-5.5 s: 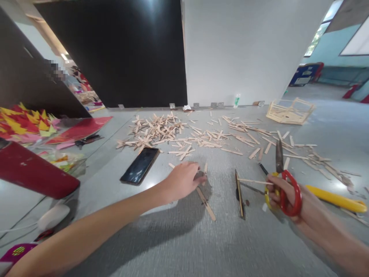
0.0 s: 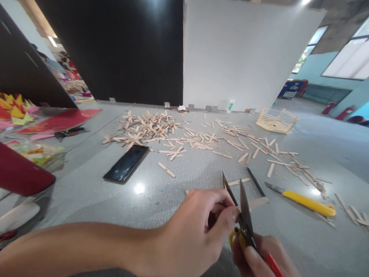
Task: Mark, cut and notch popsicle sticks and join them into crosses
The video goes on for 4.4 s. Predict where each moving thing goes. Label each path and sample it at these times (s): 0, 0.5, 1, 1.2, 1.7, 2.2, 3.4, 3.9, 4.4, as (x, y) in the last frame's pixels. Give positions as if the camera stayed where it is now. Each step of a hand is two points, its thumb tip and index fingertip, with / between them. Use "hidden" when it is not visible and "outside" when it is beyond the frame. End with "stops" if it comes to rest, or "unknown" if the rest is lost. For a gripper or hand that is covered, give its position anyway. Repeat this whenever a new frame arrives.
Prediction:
notched popsicle stick: (253, 204) (214, 160) (207, 182) (221, 210) (224, 196) (222, 196) (225, 200) (229, 195) (235, 213)
notched popsicle stick: hidden (197, 217) (197, 217) (197, 217) (197, 217) (196, 216) (219, 193) (215, 204) (217, 215)
left hand: (241, 211)/(236, 228) (214, 166)/(212, 182) (204, 182)/(202, 197) (211, 213)/(206, 226) (191, 209)/(193, 213) (189, 211)/(189, 213) (214, 200)/(218, 189) (222, 197)/(212, 196) (224, 205)/(213, 207)

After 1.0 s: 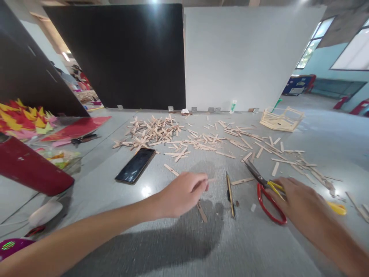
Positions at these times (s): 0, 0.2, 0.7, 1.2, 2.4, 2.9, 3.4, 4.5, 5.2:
notched popsicle stick: (210, 181) (224, 208) (227, 195) (225, 194) (227, 197) (230, 192) (237, 209) (237, 250) (236, 261)
notched popsicle stick: (201, 212) (201, 212) (201, 212) (200, 212) (220, 188) (216, 199) (217, 208) (227, 227) (232, 227)
notched popsicle stick: (242, 181) (242, 181) (242, 181) (242, 181) (242, 181) (242, 181) hidden (227, 204) (223, 211)
left hand: (207, 181)/(206, 195) (215, 210)/(211, 222) (196, 207)/(198, 211) (194, 209)/(194, 210) (217, 197)/(220, 187) (223, 193)/(215, 194) (225, 201)/(216, 204) (232, 218)/(222, 226) (237, 215)/(220, 228)
right hand: (263, 190)/(265, 190) (232, 208)/(225, 200) (239, 197)/(241, 212) (236, 197)/(240, 214) (240, 205)/(236, 213) (253, 180)/(240, 180) (243, 178)/(245, 186) (240, 208)/(244, 221) (232, 220)/(243, 230)

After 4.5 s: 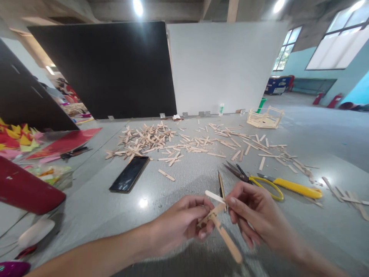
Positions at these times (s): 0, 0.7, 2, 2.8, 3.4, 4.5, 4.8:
notched popsicle stick: (226, 237) (224, 245) (201, 201) (205, 184) (209, 195) (214, 213) (214, 213)
notched popsicle stick: (212, 215) (215, 214) (214, 203) (198, 203) (211, 208) (218, 227) (219, 227)
notched popsicle stick: (216, 198) (214, 205) (227, 210) (216, 204) (215, 207) (225, 215) (226, 215)
left hand: (219, 209)/(213, 219) (223, 205)/(211, 220) (213, 209)/(220, 194) (202, 198)/(218, 181) (214, 220)/(213, 193) outside/(228, 203) (236, 276)/(228, 204)
right hand: (226, 199)/(232, 211) (221, 211)/(232, 220) (230, 207)/(222, 225) (235, 202)/(227, 221) (234, 204)/(224, 222) (232, 209)/(223, 226) (231, 210)/(221, 227)

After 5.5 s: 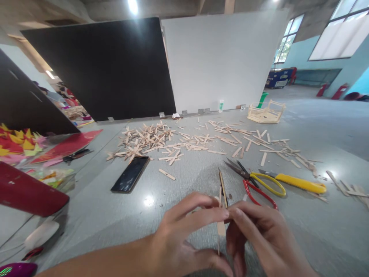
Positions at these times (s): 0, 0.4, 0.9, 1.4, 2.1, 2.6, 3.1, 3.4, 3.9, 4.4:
notched popsicle stick: (221, 225) (224, 220) (214, 207) (211, 209) (205, 214) (208, 190) (209, 204) (211, 198) (205, 191) (185, 166)
notched popsicle stick: (220, 209) (212, 214) (222, 200) (217, 218) (219, 214) (203, 197) (210, 202) (210, 196) (205, 193) (185, 166)
notched popsicle stick: (227, 215) (227, 210) (219, 211) (221, 215) (222, 224) (205, 197) (211, 202) (213, 195) (206, 194) (186, 165)
left hand: outside/(234, 215) (221, 251)/(204, 189) (212, 200)/(209, 210) (222, 218)/(222, 203) (222, 215)/(236, 213) (211, 200)/(213, 196) (206, 196)/(206, 179) (203, 200)/(210, 192) (194, 190)/(188, 206) (182, 168)/(180, 173)
right hand: (229, 210)/(223, 234) (236, 212)/(225, 222) (225, 213)/(225, 218) (223, 213)/(221, 226) (223, 214)/(222, 229) (228, 200)/(219, 183) (225, 197)/(218, 198) (228, 196)/(223, 201) (224, 193)/(218, 186) (223, 203)/(215, 194)

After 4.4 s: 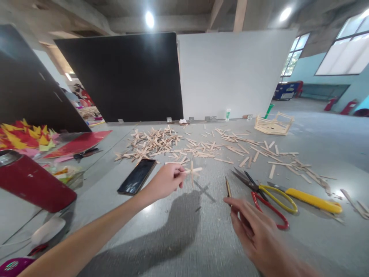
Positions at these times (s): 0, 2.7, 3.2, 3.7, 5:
left hand: (189, 173)/(187, 179) (135, 176)/(114, 167) (139, 174)/(131, 167) (227, 171)/(251, 177) (209, 154)/(208, 149)

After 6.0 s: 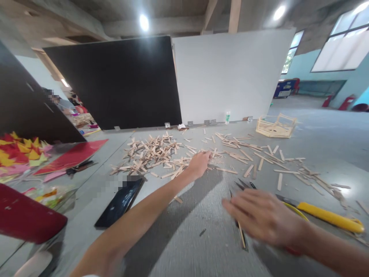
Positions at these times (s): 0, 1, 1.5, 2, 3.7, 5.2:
plain popsicle stick: hidden hidden (235, 154) (221, 187) (204, 240) (202, 233)
left hand: (216, 160)/(213, 155) (203, 155)/(207, 156) (200, 166)/(200, 162) (214, 178)/(217, 186) (182, 259)/(196, 246) (185, 255)/(198, 244)
right hand: (233, 211)/(225, 209) (258, 160)/(260, 156) (236, 161)/(234, 162) (225, 185)/(222, 188) (292, 165)/(297, 167) unknown

